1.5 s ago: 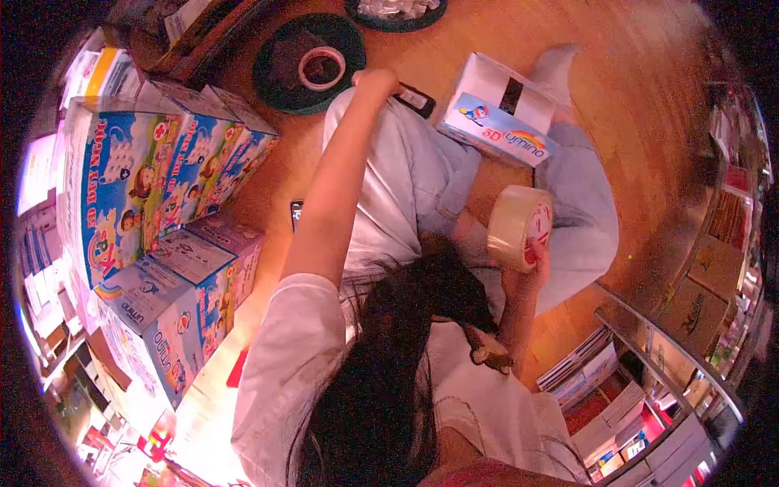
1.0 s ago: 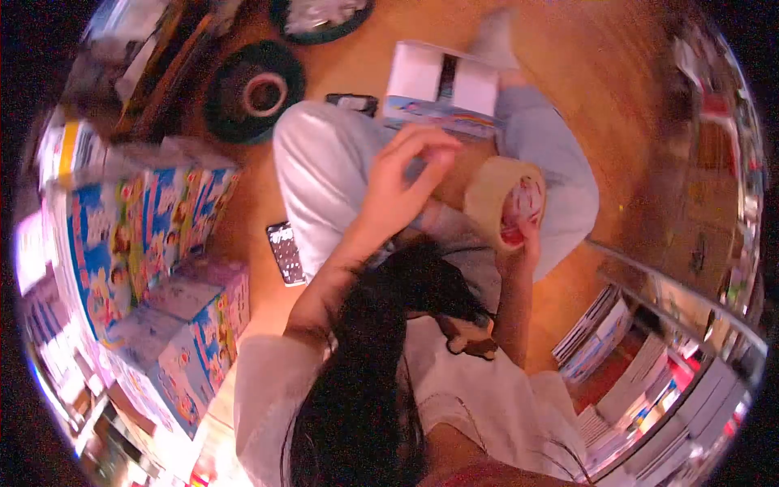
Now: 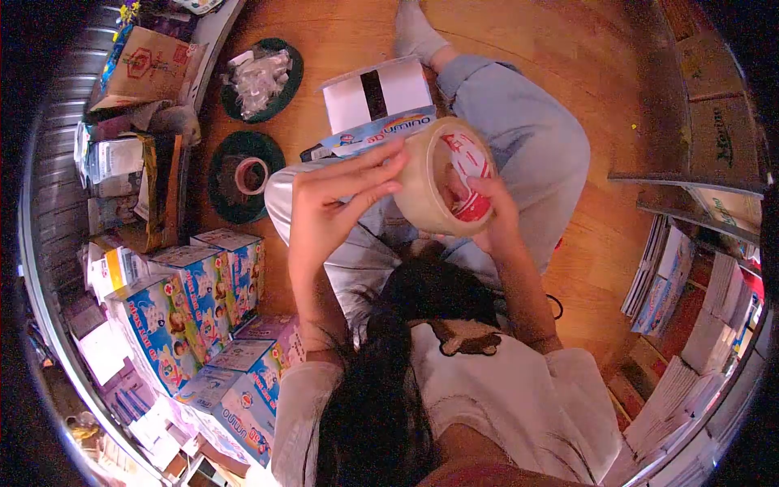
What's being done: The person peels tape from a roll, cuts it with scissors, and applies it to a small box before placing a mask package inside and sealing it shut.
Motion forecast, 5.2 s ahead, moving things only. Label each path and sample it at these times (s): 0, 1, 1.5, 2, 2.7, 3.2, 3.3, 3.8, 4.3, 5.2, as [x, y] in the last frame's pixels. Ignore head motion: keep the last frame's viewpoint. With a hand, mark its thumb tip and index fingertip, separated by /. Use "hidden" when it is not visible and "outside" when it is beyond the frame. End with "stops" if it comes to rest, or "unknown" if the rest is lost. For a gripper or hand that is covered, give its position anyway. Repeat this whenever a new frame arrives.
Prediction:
roll of clear packing tape: [443, 177] [445, 183] [442, 186] [445, 183] [445, 189] [442, 193] [441, 193] [440, 192] [439, 194] [394, 222]
left hand: [395, 196]/[400, 150] [404, 203]/[405, 171] [402, 200]/[400, 167] [417, 216]/[413, 158] [411, 214]/[422, 164] [407, 223]/[410, 179] [410, 223]/[410, 179] [402, 209]/[409, 170] [395, 210]/[405, 172] [357, 251]/[361, 214]
right hand: [471, 176]/[449, 157] [475, 177]/[442, 164] [471, 179]/[439, 165] [478, 177]/[445, 163] [477, 182]/[443, 171] [474, 185]/[441, 176] [474, 186]/[440, 176] [475, 184]/[438, 175] [476, 188]/[440, 178] [447, 207]/[407, 203]

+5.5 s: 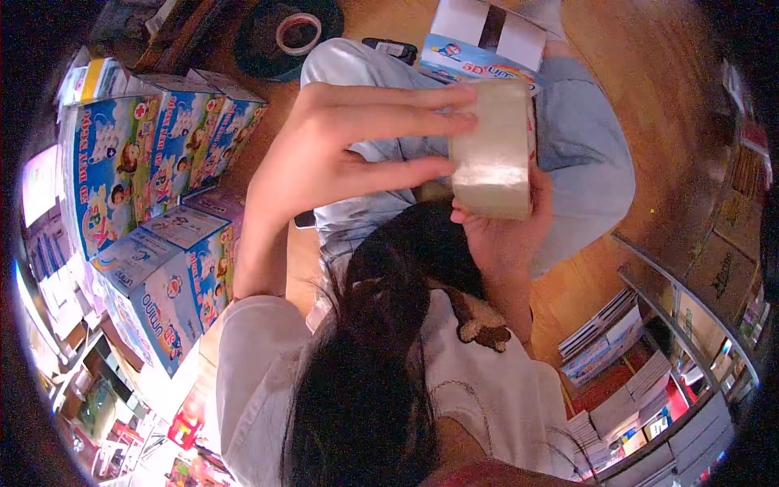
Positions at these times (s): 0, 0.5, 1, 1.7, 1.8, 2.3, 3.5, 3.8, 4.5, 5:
roll of clear packing tape: [493, 149] [484, 140] [475, 138] [473, 139] [471, 137] [466, 152] [514, 130] [519, 116] outside outside
left hand: [438, 157]/[464, 122] [422, 146]/[432, 125] [420, 122]/[422, 100] [439, 130]/[437, 114] [434, 117]/[433, 110] [424, 86]/[416, 85] [360, 74]/[360, 68] [371, 63]/[376, 58] [391, 6]/[384, 4] [419, 16]/[420, 16]
right hand: [540, 174]/[497, 141] [531, 159]/[486, 128] [520, 156]/[471, 135] [519, 158]/[474, 136] [515, 160]/[472, 134] [511, 173]/[463, 143] [546, 166]/[543, 66] [546, 143]/[549, 51] [485, 2]/outside outside

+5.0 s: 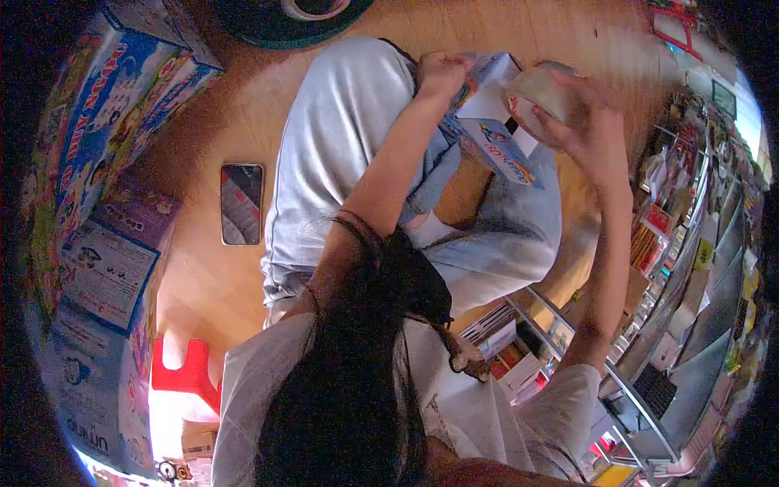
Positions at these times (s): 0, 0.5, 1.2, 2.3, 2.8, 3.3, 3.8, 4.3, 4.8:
roll of clear packing tape: [544, 103] [536, 99] [535, 99] [537, 103] [531, 105] [538, 100] [529, 98] [524, 91] [518, 83]
left hand: [475, 65]/[474, 63] [466, 65]/[463, 65] [468, 70]/[462, 67] [465, 74]/[453, 75] [473, 70]/[456, 70] [519, 103]/[525, 32] [466, 128]/[524, 49] [468, 120]/[511, 59] [468, 120]/[502, 62]
right hand: [549, 112]/[560, 72] [541, 105]/[549, 68] [541, 103]/[546, 68] [538, 105]/[549, 69] [539, 109]/[544, 68] [539, 109]/[543, 68] [532, 105]/[541, 65] [521, 96]/[529, 64] [514, 84]/[526, 55]

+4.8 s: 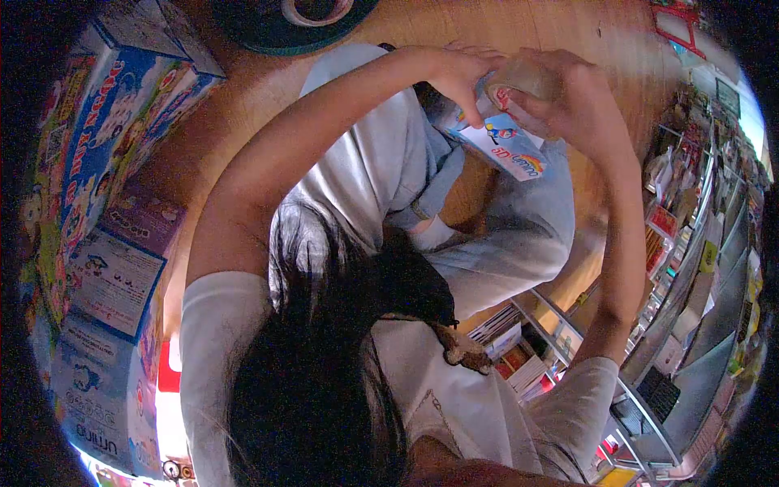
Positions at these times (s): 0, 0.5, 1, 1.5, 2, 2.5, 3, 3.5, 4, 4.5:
roll of clear packing tape: [521, 90] [517, 86] [513, 85] [505, 80] [532, 102] [534, 112] [520, 105] [516, 101] [538, 118] [537, 121]
left hand: [472, 126]/[505, 67] [471, 128]/[500, 70] [472, 127]/[497, 81] [473, 126]/[478, 95] [465, 114]/[501, 69] [461, 107]/[502, 74] [466, 111]/[506, 72] [505, 76]/[495, 51] [474, 77]/[460, 66] [499, 80]/[482, 74]
right hand: [516, 91]/[529, 61] [508, 80]/[518, 52] [508, 72]/[530, 61] [490, 55]/[513, 38] [532, 98]/[535, 63] [533, 121]/[538, 89] [520, 114]/[526, 89] [508, 121]/[518, 83] [520, 129]/[540, 94] [566, 127]/[547, 113]

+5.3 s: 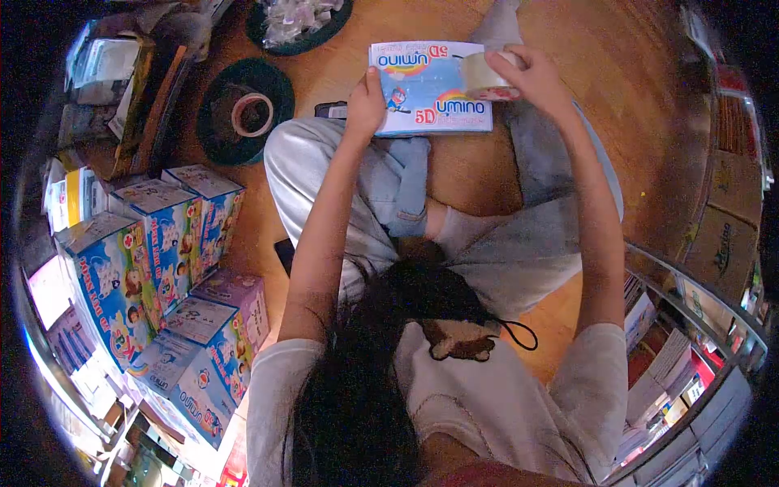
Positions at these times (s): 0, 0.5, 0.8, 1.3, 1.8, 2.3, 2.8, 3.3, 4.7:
roll of clear packing tape: [489, 77] [509, 80] [510, 86] [506, 90] [473, 129] [467, 133] [453, 146] [454, 157] [456, 153]
small blue and white 5D Umino box: [431, 89] [431, 89] [431, 89] [430, 89] [421, 79] [421, 64] stops
left hand: [373, 68]/[377, 77] [375, 68]/[379, 79] [377, 68]/[378, 81] [375, 68]/[378, 81] [390, 34]/[368, 43] [451, 60]/[413, 27] [449, 56]/[425, 18] [450, 56]/[424, 19] [446, 152]/[449, 137]
right hand: [487, 60]/[497, 56] [500, 72]/[516, 69] [500, 80]/[517, 78] [497, 82]/[518, 82] [475, 118]/[494, 130] [477, 129]/[475, 134] [457, 138]/[459, 142] [456, 140]/[459, 149] [459, 149]/[462, 160]

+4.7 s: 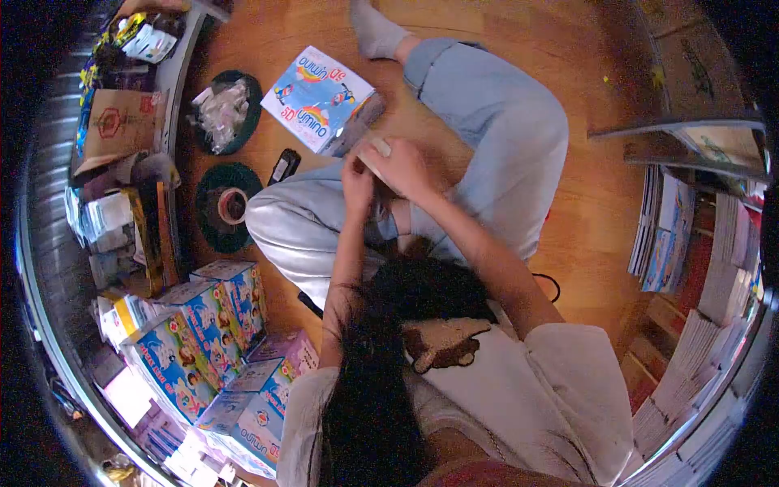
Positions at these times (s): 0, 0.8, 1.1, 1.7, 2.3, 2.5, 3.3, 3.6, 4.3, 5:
roll of clear packing tape: [375, 152] [388, 162] stops
red-handled scissors: [548, 214] hidden hidden [598, 206] [434, 80] [420, 89] [405, 99] [398, 107] [380, 109] [383, 114]
right hand: [365, 149]/[382, 155] [531, 222]/[536, 208] [540, 221]/[545, 206] [609, 191]/[596, 182] [466, 94]/[441, 75] [455, 101]/[429, 85] [430, 97]/[411, 95] [423, 103]/[404, 101] [397, 104]/[380, 106] [402, 108]/[387, 110]

